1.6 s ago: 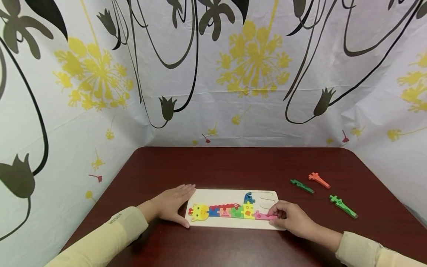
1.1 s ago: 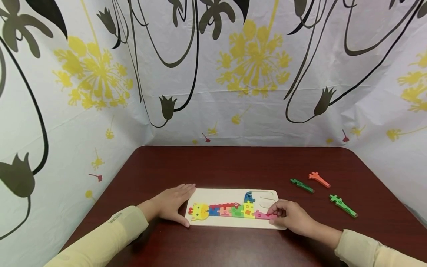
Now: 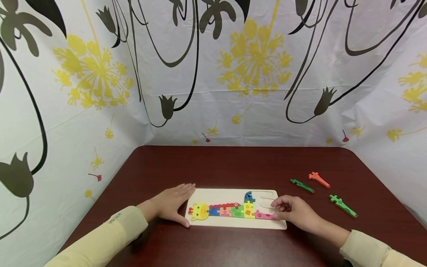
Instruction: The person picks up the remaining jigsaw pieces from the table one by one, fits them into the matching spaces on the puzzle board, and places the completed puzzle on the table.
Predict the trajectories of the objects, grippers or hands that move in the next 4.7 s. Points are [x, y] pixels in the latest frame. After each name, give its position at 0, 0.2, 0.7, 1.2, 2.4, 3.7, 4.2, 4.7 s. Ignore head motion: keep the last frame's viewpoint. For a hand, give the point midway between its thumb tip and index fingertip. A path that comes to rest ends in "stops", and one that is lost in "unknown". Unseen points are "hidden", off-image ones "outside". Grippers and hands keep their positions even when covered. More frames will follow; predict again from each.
right hand: [276, 211] [280, 206] [291, 195] [306, 189] [355, 195] [353, 210] stops

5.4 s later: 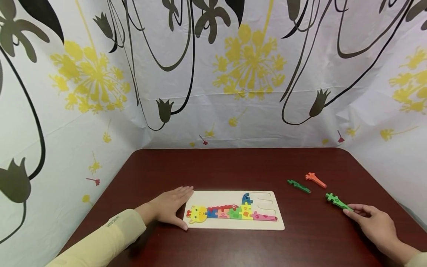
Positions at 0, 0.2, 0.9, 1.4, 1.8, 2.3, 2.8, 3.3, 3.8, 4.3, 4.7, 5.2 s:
light green giraffe leg puzzle piece: [339, 203] [339, 202] [324, 191] [307, 191] [291, 190] [276, 193] [267, 199] [264, 203] [262, 205] [262, 207] stops
right hand: [350, 208] [350, 206] [335, 196] [316, 196] [302, 193] [286, 197] [277, 203] [274, 206] [272, 207] stops

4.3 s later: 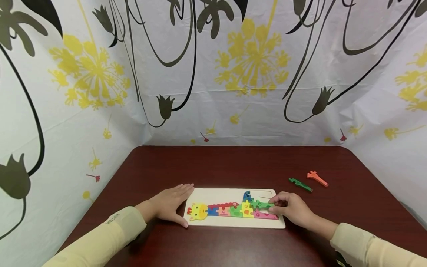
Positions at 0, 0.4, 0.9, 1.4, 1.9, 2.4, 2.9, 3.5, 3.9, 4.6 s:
right hand: [272, 207] [272, 208] [272, 208] [272, 209] [272, 209] [272, 210] [272, 208] [275, 201] [280, 191] [293, 178]

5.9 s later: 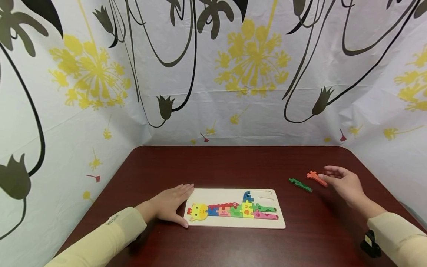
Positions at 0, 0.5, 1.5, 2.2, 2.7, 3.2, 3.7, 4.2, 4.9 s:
right hand: [325, 171] [328, 175] [326, 181] [325, 182] [325, 183] [326, 183] [326, 183] [327, 182] [326, 178]

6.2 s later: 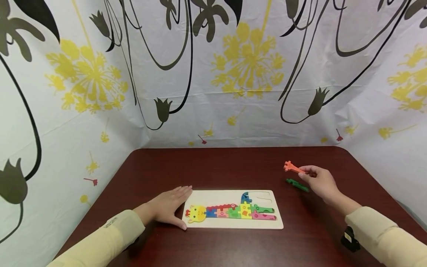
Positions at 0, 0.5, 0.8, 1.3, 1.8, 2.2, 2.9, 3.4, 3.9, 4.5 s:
orange giraffe leg puzzle piece: [295, 168] [283, 173] [277, 177] [269, 185] [263, 190] [261, 193] [260, 196] stops
right hand: [303, 171] [292, 175] [285, 179] [277, 187] [272, 192] [269, 196] [268, 198] stops

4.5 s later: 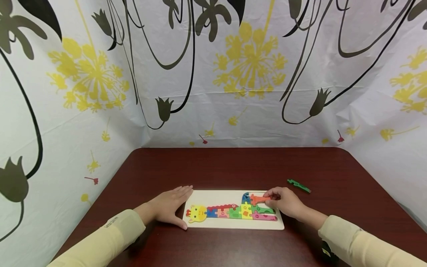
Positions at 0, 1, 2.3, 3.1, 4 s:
right hand: [269, 201] [268, 202] [269, 197] [280, 180] [303, 174]

